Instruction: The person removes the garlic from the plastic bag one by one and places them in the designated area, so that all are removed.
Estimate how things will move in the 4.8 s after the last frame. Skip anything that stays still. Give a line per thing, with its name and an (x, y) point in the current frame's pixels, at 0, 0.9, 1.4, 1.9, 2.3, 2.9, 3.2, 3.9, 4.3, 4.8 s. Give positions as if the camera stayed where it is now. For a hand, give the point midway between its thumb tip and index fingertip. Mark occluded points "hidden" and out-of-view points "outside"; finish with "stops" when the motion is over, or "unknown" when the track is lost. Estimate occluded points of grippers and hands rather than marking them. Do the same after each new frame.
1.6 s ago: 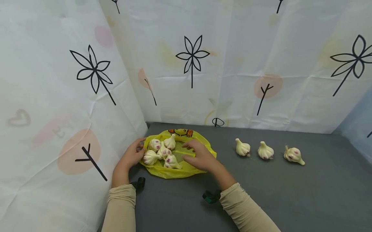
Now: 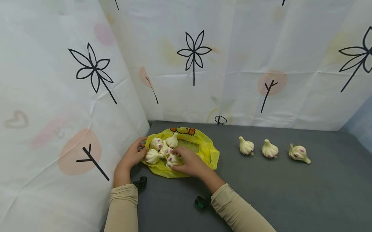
white garlic bulb with purple marks: (173, 161) (173, 159) (177, 153) (182, 152) (188, 149) (208, 142) (216, 141) (226, 142) (226, 145) (226, 146)
right hand: (169, 161) (170, 159) (174, 154) (178, 153) (185, 150) (205, 141) (212, 141) (222, 142) (223, 145) (222, 148)

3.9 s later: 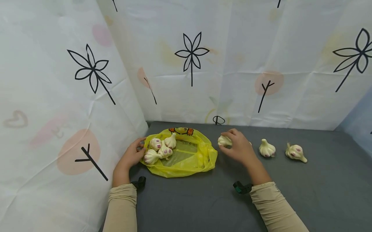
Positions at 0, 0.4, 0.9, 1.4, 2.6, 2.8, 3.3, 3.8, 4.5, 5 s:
right hand: (220, 141) (221, 144) (220, 148) (221, 151) (223, 148) (223, 148) (223, 146) (220, 145) (189, 149) (174, 150)

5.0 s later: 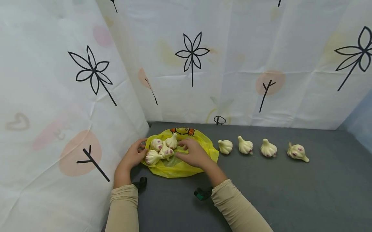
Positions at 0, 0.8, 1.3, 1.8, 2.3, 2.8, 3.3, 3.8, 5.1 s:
white garlic bulb with purple marks: (166, 152) (165, 152) (165, 152) (165, 152) (166, 152) (167, 151) (170, 148) (172, 143) (187, 136)
right hand: (175, 150) (165, 150) (164, 151) (164, 153) (165, 153) (166, 151) (170, 147) (172, 143) (188, 138)

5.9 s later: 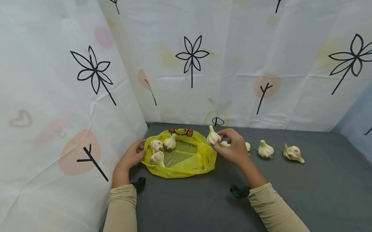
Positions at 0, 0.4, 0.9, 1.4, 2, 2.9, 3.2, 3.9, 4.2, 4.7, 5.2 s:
white garlic bulb with purple marks: (213, 138) (224, 144) (238, 146) (255, 152) (279, 158) (292, 167) stops
right hand: (216, 140) (227, 145) (243, 149) (261, 157) (286, 163) (298, 171) (297, 172) (297, 170) (292, 165) (272, 157) (237, 148)

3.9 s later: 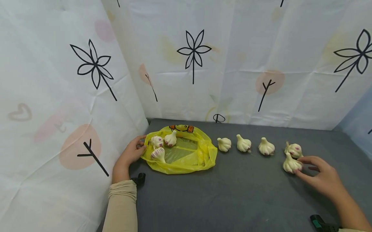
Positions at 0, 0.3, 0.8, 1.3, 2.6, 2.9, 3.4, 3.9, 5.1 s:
right hand: (297, 168) (293, 163) (273, 155) (238, 145) (165, 148) (161, 151) (157, 155) stops

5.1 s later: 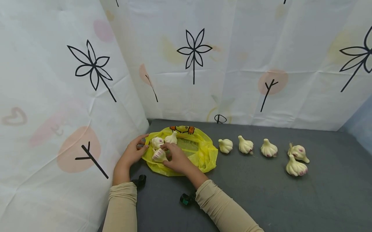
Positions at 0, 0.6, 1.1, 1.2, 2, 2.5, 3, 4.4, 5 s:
white ribbed garlic bulb: (159, 155) (161, 151) (174, 148) (183, 152) (213, 152) (234, 153) (253, 152) (268, 161) (266, 162)
right hand: (160, 156) (162, 150) (178, 143) (182, 143) (214, 147) (236, 148) (256, 147) (267, 153) (263, 156)

